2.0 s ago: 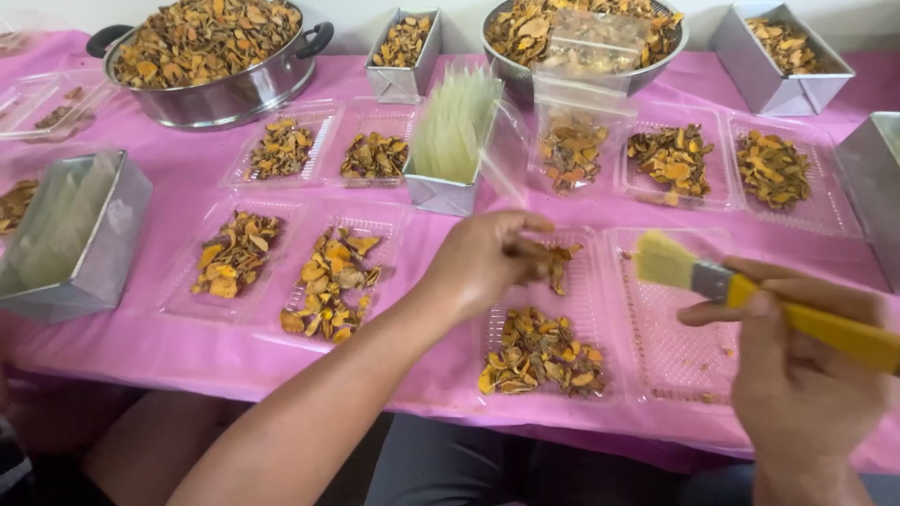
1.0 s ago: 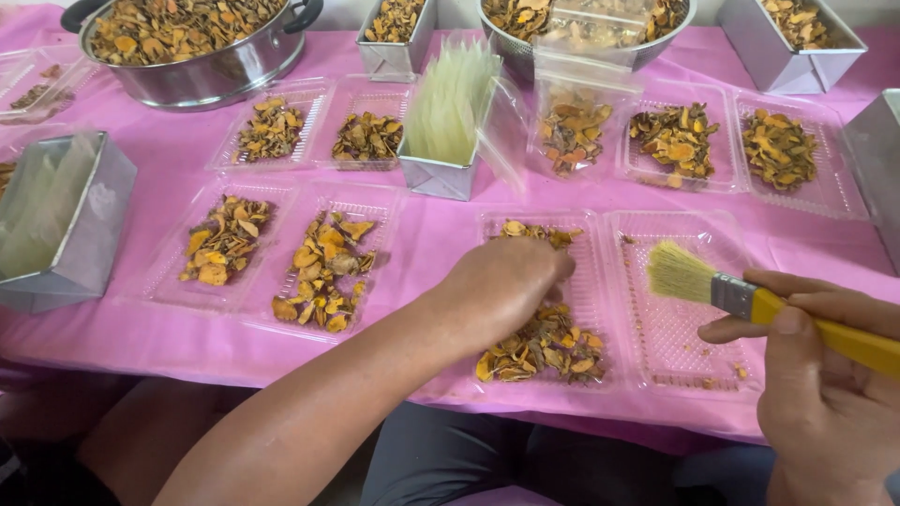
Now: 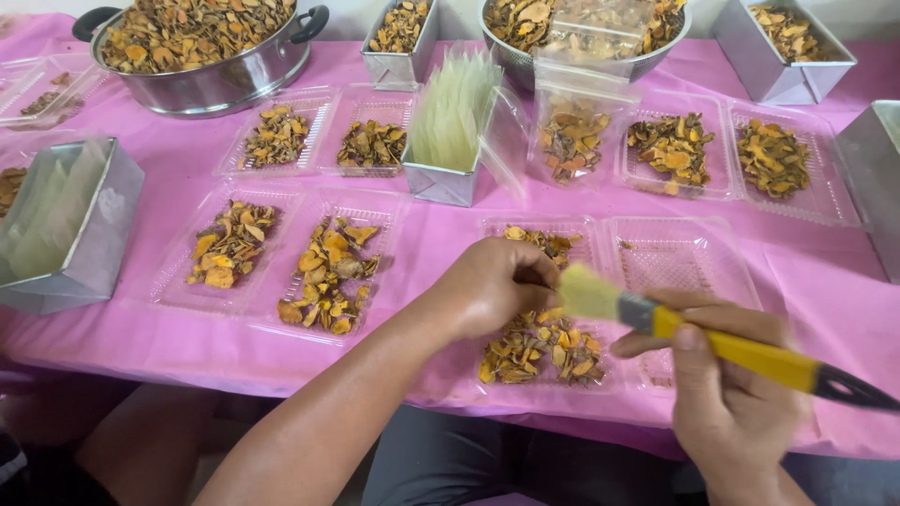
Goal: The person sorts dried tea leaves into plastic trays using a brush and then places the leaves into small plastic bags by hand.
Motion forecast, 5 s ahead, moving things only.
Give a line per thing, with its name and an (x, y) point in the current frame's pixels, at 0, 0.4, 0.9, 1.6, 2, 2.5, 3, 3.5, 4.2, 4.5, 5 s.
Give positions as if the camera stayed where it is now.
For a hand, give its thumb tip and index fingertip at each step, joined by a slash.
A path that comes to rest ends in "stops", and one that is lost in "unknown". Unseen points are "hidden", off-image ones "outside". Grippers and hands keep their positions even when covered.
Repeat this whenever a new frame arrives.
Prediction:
yellow-handled brush: (717, 344) (723, 305) (746, 314) (728, 298) (736, 298) (727, 298) (750, 311) (710, 305) (677, 295) stops
pinch of dried leaves: (554, 292) (557, 286) (554, 292) (551, 285) (554, 294) (550, 254) hidden hidden hidden hidden hidden
left hand: (559, 301)/(563, 296) (553, 288)/(557, 271) (554, 302)/(558, 284) (549, 291)/(548, 274) (545, 299)/(558, 293) (545, 255)/(547, 256) (548, 267)/(535, 267) (536, 310)/(546, 318) (500, 308)/(525, 313) (495, 299)/(539, 294) (509, 341)/(517, 354)
right hand: (685, 330)/(689, 318) (698, 297)/(693, 291) (715, 296)/(708, 301) (696, 291)/(687, 289) (719, 286)/(717, 283) (689, 285)/(678, 285) (721, 291)/(712, 295) (677, 293)/(666, 282) (646, 288)/(637, 279) stops

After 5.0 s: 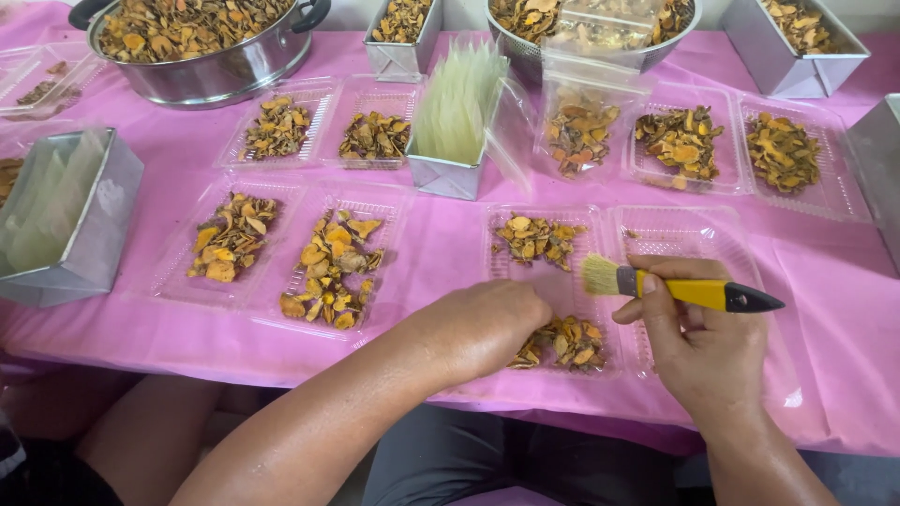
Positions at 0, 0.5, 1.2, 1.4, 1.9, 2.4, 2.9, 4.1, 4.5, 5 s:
yellow-handled brush: (681, 288) (682, 290) (740, 330) (692, 340) (702, 326) (725, 300) (720, 310) (792, 301) (781, 306) (765, 333)
pinch of dried leaves: hidden hidden (541, 300) (544, 291) (542, 279) (548, 270) (545, 258) hidden hidden hidden
left hand: (513, 335)/(521, 349) (509, 354)/(526, 367) (533, 301)/(549, 291) (539, 311)/(566, 295) (541, 290)/(548, 260) (548, 284)/(554, 239) (544, 264)/(539, 224) (592, 283)/(572, 298) (544, 332)/(552, 348) (542, 309)/(553, 328)
right hand: (650, 280)/(642, 271) (652, 281)/(649, 278) (704, 306)/(700, 304) (661, 331)/(659, 322) (669, 312)/(654, 306) (689, 286)/(688, 275) (689, 298)/(673, 297) (784, 280)/(784, 285) (765, 289)/(773, 292) (748, 321)/(747, 314)

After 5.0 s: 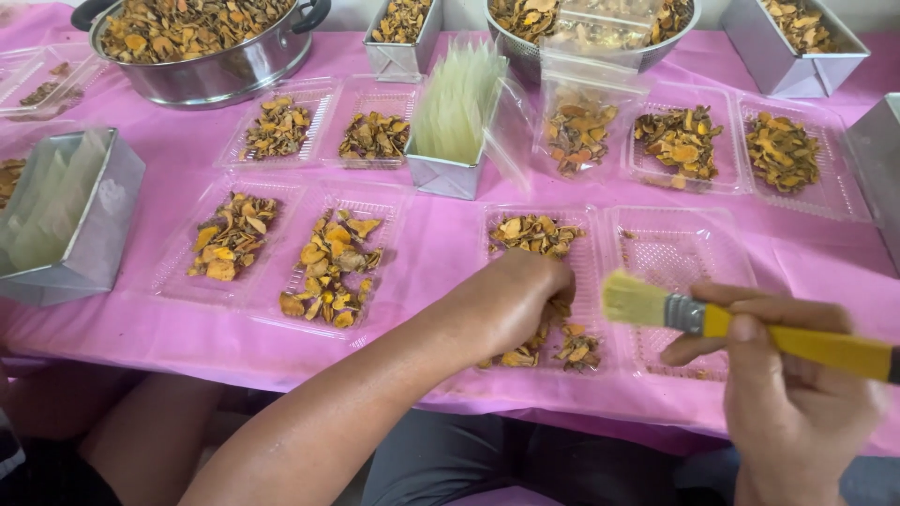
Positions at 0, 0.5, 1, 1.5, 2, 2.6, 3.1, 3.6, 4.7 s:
yellow-handled brush: (759, 330) (714, 330) (728, 342) (738, 321) (721, 343) (798, 328) (764, 329) (679, 313) (679, 313)
pinch of dried leaves: (560, 305) (549, 295) (561, 271) (563, 284) (550, 287) hidden hidden hidden hidden
left hand: (539, 307)/(550, 326) (549, 312)/(563, 291) (553, 277)/(554, 265) (567, 297)/(566, 273) (554, 298)/(572, 290) (548, 208)/(596, 205) (549, 256)/(549, 280) (548, 350)/(541, 362) (570, 363)/(568, 368)
right hand: (743, 318)/(743, 311) (681, 323)/(672, 311) (705, 331)/(696, 328) (705, 305)/(700, 299) (680, 332)/(682, 312) (783, 308)/(787, 302) (742, 311)/(743, 307) (647, 301)/(652, 296) (648, 301)/(656, 293)

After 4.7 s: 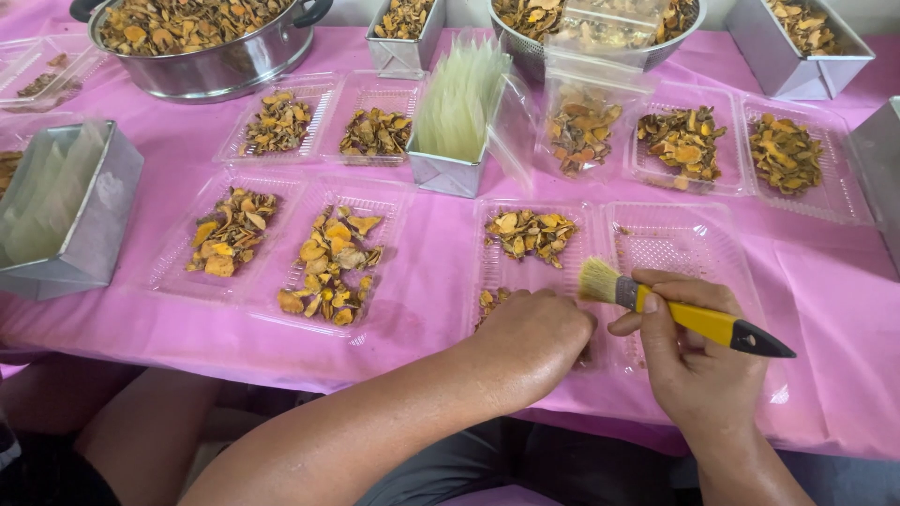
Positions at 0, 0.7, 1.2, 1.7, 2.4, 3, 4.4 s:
yellow-handled brush: (682, 313) (730, 355) (720, 343) (746, 313) (745, 306) (784, 319) (776, 332)
pinch of dried leaves: hidden (562, 290) (553, 280) (561, 277) (562, 270) (578, 268) hidden
left hand: (571, 362)/(569, 367) (560, 304)/(577, 295) (552, 278)/(550, 268) (560, 286)/(564, 265) (563, 265)/(560, 262) (581, 273)/(578, 266) (537, 218)/(545, 234)
right hand: (651, 301)/(660, 293) (692, 339)/(684, 334) (693, 336)/(682, 325) (731, 306)/(725, 288) (726, 299)/(729, 284) (775, 314)/(778, 287) (758, 313)/(752, 312)

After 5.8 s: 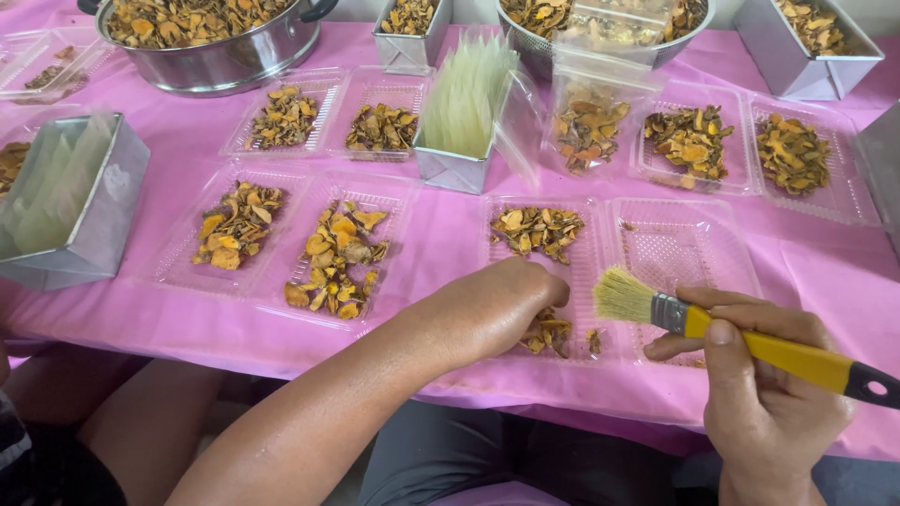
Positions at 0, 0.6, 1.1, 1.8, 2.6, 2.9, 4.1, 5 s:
yellow-handled brush: (748, 343) (694, 361) (717, 329) (712, 312) (695, 308) (717, 310) (766, 328) (754, 346)
left hand: (521, 321)/(522, 324) (562, 279)/(562, 258) (565, 269)/(564, 247) (565, 292)/(578, 222) (556, 275)/(553, 222) (556, 260)/(559, 221) (554, 342)/(549, 349) (576, 300)/(587, 300)
right hand: (721, 322)/(718, 314) (662, 350)/(650, 335) (684, 313)/(680, 307) (678, 305)/(678, 289) (665, 297)/(654, 292) (684, 297)/(685, 288) (737, 312)/(740, 305) (725, 328)/(723, 314)

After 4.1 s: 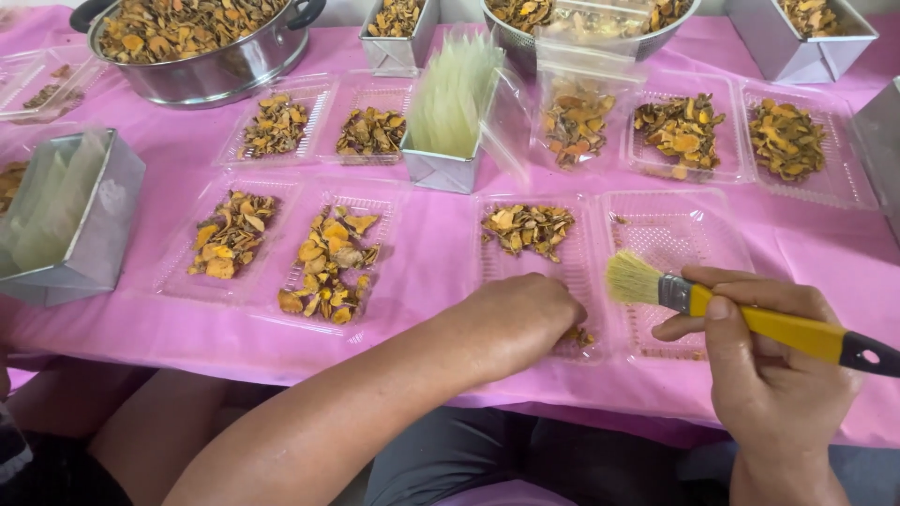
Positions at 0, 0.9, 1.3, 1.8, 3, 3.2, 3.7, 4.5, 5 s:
yellow-handled brush: (752, 318) (738, 336) (718, 332) (699, 325) (749, 284) (709, 318) (727, 317) (779, 325) (766, 328)
pinch of dried leaves: hidden (569, 298) (559, 277) (553, 257) (553, 289) (543, 263) (549, 261) hidden hidden
left hand: (546, 339)/(541, 346) (566, 296)/(577, 295) (561, 271)/(563, 260) (549, 261)/(552, 247) (555, 280)/(560, 268) (541, 258)/(538, 243) (546, 255)/(540, 239) (500, 216)/(522, 221) (568, 266)/(535, 281)
right hand: (722, 302)/(726, 295) (708, 320)/(708, 305) (688, 314)/(684, 300) (666, 312)/(656, 312) (734, 279)/(742, 263) (680, 310)/(662, 298) (702, 312)/(700, 287) (753, 307)/(752, 305) (741, 311)/(738, 306)

